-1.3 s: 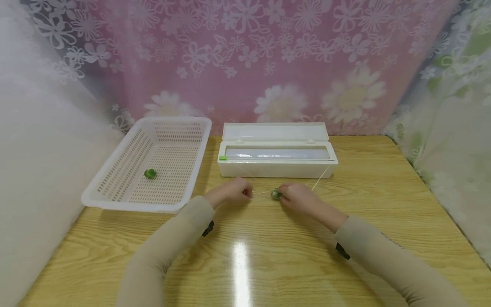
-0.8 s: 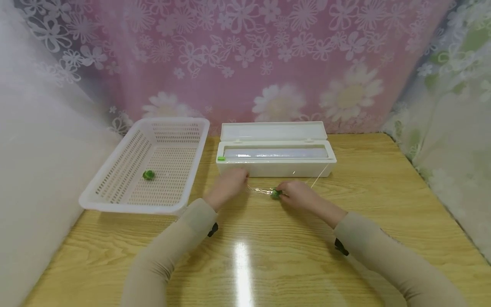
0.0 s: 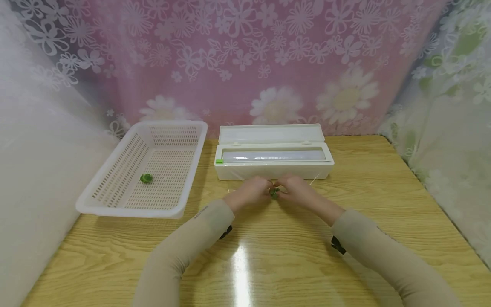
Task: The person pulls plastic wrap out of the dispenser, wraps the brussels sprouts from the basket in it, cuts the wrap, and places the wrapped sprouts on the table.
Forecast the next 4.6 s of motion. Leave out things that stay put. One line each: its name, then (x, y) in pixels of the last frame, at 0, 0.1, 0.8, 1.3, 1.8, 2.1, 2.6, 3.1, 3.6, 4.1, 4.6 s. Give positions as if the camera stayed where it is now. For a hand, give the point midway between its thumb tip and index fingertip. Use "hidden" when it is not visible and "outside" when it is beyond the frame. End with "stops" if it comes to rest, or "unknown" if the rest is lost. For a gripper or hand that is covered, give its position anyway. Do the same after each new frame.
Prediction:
left hand: (277, 195) (276, 194) (279, 190) (282, 190) (280, 190) (280, 190) (280, 191) (279, 190) (279, 188) (278, 186) (273, 181)
right hand: (281, 191) (281, 191) (278, 189) (283, 188) (308, 201) (315, 201) (326, 188) (327, 187) (320, 190) (320, 178) (310, 179)

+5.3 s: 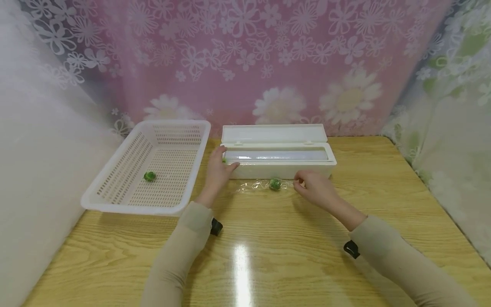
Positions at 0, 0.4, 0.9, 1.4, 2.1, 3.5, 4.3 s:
sheet of clear plastic wrap: (273, 181) (260, 182) stops
green slide cutter: (224, 159) (224, 159) (224, 159) (224, 159) (220, 162) (223, 162) (236, 161)
right hand: (298, 182) (291, 182) (271, 174) (244, 161) (225, 161) (230, 160) (240, 161)

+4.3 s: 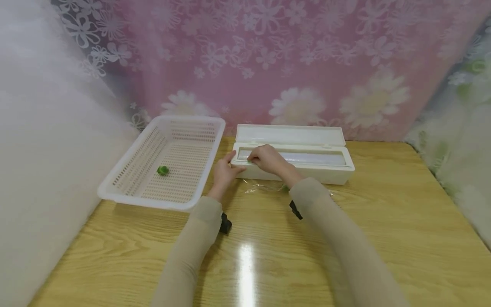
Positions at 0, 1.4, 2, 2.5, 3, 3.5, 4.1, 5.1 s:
green slide cutter: (249, 161) (279, 163) (290, 164) (297, 163) (308, 165) (320, 165) (327, 165) (341, 165)
right hand: (254, 161) (283, 163) (294, 164) (301, 164) (312, 165) (323, 166) (331, 166) (345, 166)

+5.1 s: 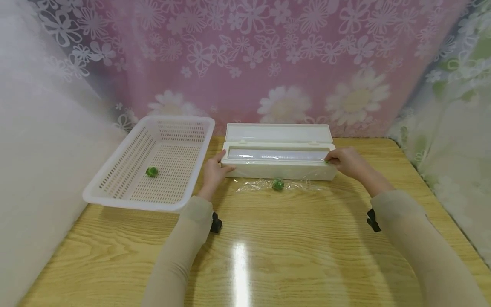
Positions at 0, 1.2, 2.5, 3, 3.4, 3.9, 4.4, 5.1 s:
left hand: (236, 158) (236, 157) (236, 159) (237, 162) (238, 166) (240, 169) (250, 172) (248, 171)
right hand: (332, 162) (341, 162) (323, 166) (290, 179) (286, 166) (288, 166) (284, 164) (295, 174)

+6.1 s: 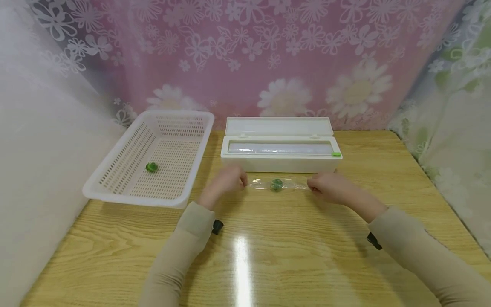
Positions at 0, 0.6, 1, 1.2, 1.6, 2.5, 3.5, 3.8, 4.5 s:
brussels sprout: (276, 185) (276, 185) (276, 185) (276, 185) (278, 187) (279, 177) (278, 169) (288, 154) (286, 155)
sheet of clear plastic wrap: (276, 184) (277, 187) (278, 187) (278, 187) (277, 186) (278, 178) (279, 171) (285, 156) (283, 155)
left hand: (249, 186) (247, 189) (265, 179) (277, 181) (280, 190) (282, 178) (280, 167) (274, 160) (280, 158)
right hand: (319, 190) (315, 201) (302, 184) (290, 182) (284, 188) (283, 180) (284, 170) (293, 157) (292, 158)

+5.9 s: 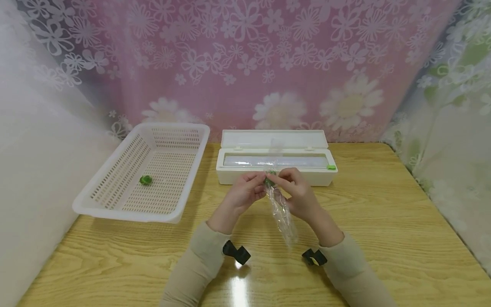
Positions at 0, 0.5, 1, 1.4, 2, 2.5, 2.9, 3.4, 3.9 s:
sheet of clear plastic wrap: (276, 192) (277, 183) (280, 177) (282, 177) (279, 174) (282, 175) (279, 172) (276, 171) (274, 169)
left hand: (272, 176) (275, 176) (276, 177) (281, 176) (280, 177) (282, 180) (280, 178) (282, 179) (277, 178)
right hand: (274, 181) (277, 183) (285, 181) (284, 181) (284, 180) (287, 181) (289, 174) (286, 181) (286, 180)

